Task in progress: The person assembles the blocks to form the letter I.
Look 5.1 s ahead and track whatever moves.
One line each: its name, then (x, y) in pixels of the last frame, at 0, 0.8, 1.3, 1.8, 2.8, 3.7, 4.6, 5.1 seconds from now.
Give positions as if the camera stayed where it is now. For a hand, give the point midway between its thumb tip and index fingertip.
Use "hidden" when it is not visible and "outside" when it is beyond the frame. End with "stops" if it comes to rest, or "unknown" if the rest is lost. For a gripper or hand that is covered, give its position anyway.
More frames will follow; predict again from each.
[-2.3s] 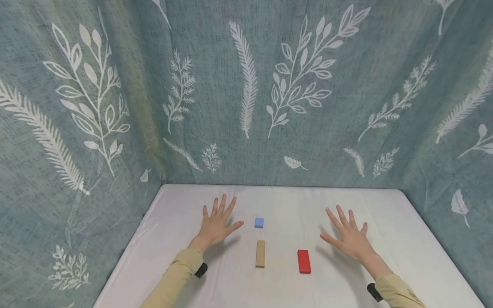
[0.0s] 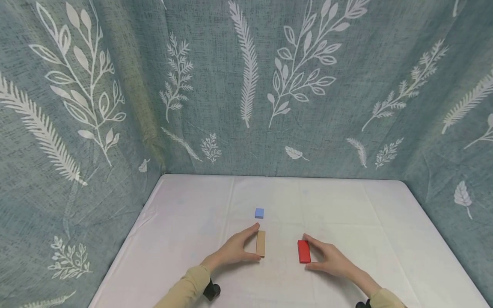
red rectangular block: (304, 252) (304, 252) (304, 251) (304, 250) (297, 246) (291, 253) (288, 266) (287, 269)
right hand: (293, 247) (293, 248) (293, 248) (293, 247) (287, 244) (282, 250) (278, 263) (277, 266)

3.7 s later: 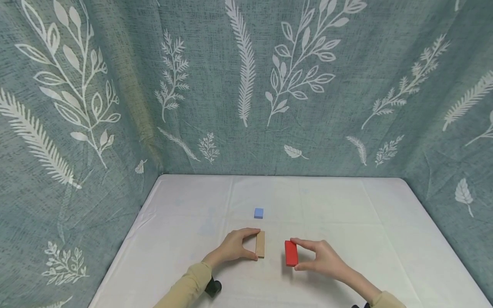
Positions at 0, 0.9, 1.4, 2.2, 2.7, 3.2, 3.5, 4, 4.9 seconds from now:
red rectangular block: (291, 253) (287, 266) stops
right hand: (281, 250) (278, 263) (276, 266) (276, 267) (276, 268) (276, 267) (276, 267) (276, 266) (277, 263)

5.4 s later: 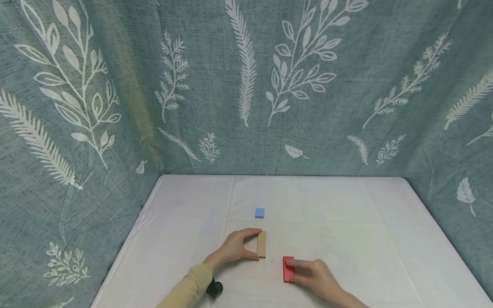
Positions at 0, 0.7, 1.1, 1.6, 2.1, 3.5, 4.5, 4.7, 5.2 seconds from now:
natural wood rectangular block: (261, 244) (261, 244) (261, 244) (261, 243) (262, 230) (280, 213) (285, 220) (285, 222) (287, 229)
left hand: (251, 241) (251, 241) (251, 241) (251, 240) (251, 228) (268, 210) (272, 218) (273, 220) (274, 226)

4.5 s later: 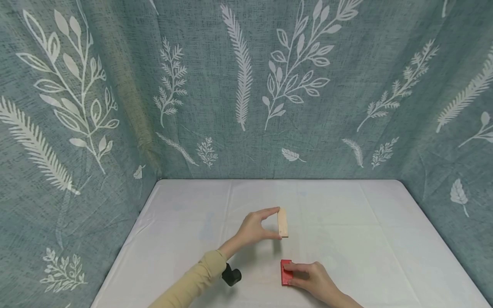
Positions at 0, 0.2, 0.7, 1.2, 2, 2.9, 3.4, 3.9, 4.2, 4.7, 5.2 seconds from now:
natural wood rectangular block: (283, 222) (283, 224) (284, 232) (286, 237) (285, 244) stops
left hand: (270, 220) (270, 223) (272, 228) (273, 234) (273, 241) stops

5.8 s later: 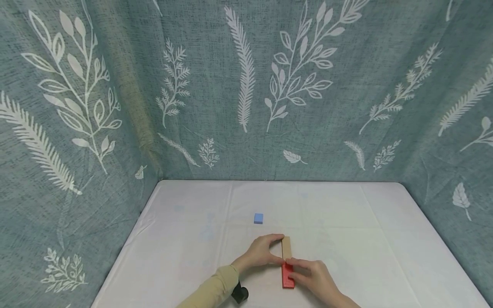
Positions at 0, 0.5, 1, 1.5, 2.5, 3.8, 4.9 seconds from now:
left hand: (274, 246) (274, 246) (274, 246) (271, 235) (251, 209) (248, 215) (247, 216)

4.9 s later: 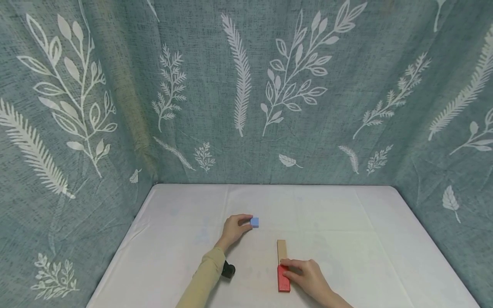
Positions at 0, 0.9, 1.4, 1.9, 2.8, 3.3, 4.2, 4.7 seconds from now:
small blue cube: (254, 222) (253, 218) (256, 203) (266, 197) (277, 205) (279, 212) (280, 224) (280, 226)
left hand: (243, 219) (242, 214) (244, 200) (254, 194) (265, 201) (267, 208) (268, 219) (267, 221)

